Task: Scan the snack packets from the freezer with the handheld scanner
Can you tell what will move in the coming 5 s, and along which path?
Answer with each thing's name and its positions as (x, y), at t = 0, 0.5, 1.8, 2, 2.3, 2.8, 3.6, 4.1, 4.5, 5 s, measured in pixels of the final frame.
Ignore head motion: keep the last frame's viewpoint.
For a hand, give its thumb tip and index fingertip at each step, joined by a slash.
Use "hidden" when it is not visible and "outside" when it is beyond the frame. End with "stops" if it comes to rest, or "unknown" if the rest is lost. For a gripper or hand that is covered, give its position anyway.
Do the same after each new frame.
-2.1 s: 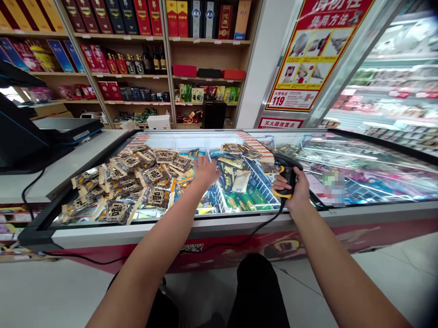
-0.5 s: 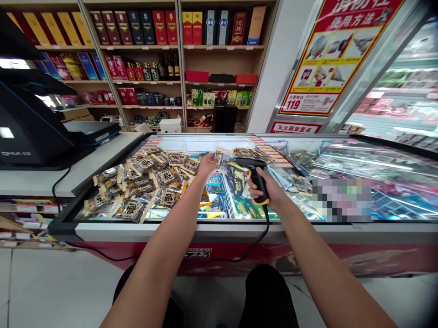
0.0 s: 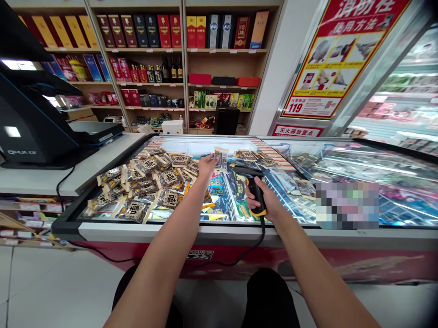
black and yellow handheld barcode scanner: (253, 184) (252, 185) (336, 199) (331, 198) (326, 198) (260, 190) (263, 188) (276, 187) (296, 185) (293, 183)
brown and gold snack packet: (220, 159) (221, 159) (211, 173) (211, 173) (211, 173) hidden hidden hidden hidden hidden
brown and gold snack packet: hidden hidden (305, 186) (292, 187) (258, 189) (223, 158) (234, 167) (220, 157) (181, 159) (181, 159)
left hand: (219, 156)/(215, 153) (220, 156)/(216, 153) (311, 191)/(305, 189) (290, 188)/(289, 185) (261, 190)/(257, 186) (222, 156)/(215, 152) (232, 172)/(231, 161) (219, 160)/(216, 154) (209, 164)/(207, 160) (254, 170)/(251, 166)
right hand: (254, 176)/(247, 185) (253, 177)/(246, 186) (344, 194)/(327, 195) (339, 192)/(323, 195) (332, 192)/(317, 195) (260, 181)/(253, 190) (268, 182)/(256, 187) (281, 181)/(270, 185) (299, 175)/(292, 180) (295, 174)/(289, 178)

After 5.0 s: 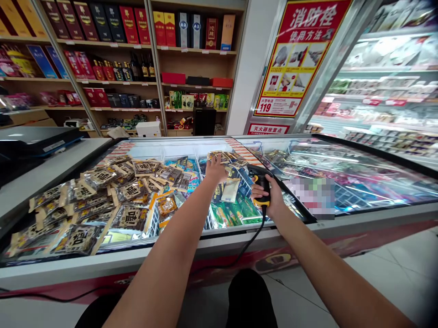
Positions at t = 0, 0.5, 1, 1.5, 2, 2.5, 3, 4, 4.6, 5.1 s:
black and yellow handheld barcode scanner: (261, 183) (259, 182) (258, 183) (223, 184) (223, 187) (229, 184) (227, 187) (260, 179) (225, 184) (201, 185)
brown and gold snack packet: (220, 158) (221, 161) (198, 159) (195, 166) (200, 169) (183, 154) (174, 168) hidden hidden hidden
brown and gold snack packet: hidden hidden hidden hidden hidden hidden (209, 164) (221, 163) (180, 162) (181, 165)
left hand: (227, 172)/(225, 167) (219, 167)/(223, 162) (196, 160)/(187, 151) (192, 161)/(193, 156) (197, 165)/(201, 159) (181, 161)/(189, 153) (177, 171)/(176, 169) (218, 166)/(219, 166) (178, 159)/(179, 158) (179, 163)/(181, 157)
right hand: (262, 174)/(257, 178) (260, 173)/(255, 177) (257, 172)/(251, 178) (223, 176)/(215, 181) (223, 180)/(217, 186) (230, 177)/(223, 182) (230, 176)/(223, 183) (262, 168)/(257, 173) (226, 175)/(218, 181) (199, 178)/(196, 183)

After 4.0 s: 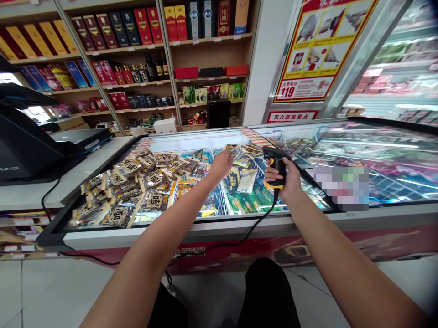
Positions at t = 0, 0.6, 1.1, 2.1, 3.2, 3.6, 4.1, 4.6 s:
black and yellow handheld barcode scanner: (277, 167) (239, 171) (216, 172) (244, 163) (301, 174) (300, 174) (298, 173) (233, 173)
brown and gold snack packet: (235, 152) (195, 153) (196, 155) (183, 155) hidden hidden hidden hidden
brown and gold snack packet: hidden hidden hidden hidden (242, 155) (237, 155) (213, 147) (211, 159)
left hand: (233, 156)/(233, 157) (193, 151)/(194, 150) (194, 155)/(196, 150) (182, 157)/(191, 152) (239, 159)/(238, 152) (231, 157)/(232, 151) (206, 151)/(210, 149) (210, 160)/(209, 159)
right hand: (279, 156)/(274, 161) (239, 162)/(232, 169) (213, 164)/(210, 171) (246, 154)/(238, 161) (304, 165)/(297, 170) (304, 164)/(297, 171) (300, 164)/(294, 169) (228, 166)/(227, 172)

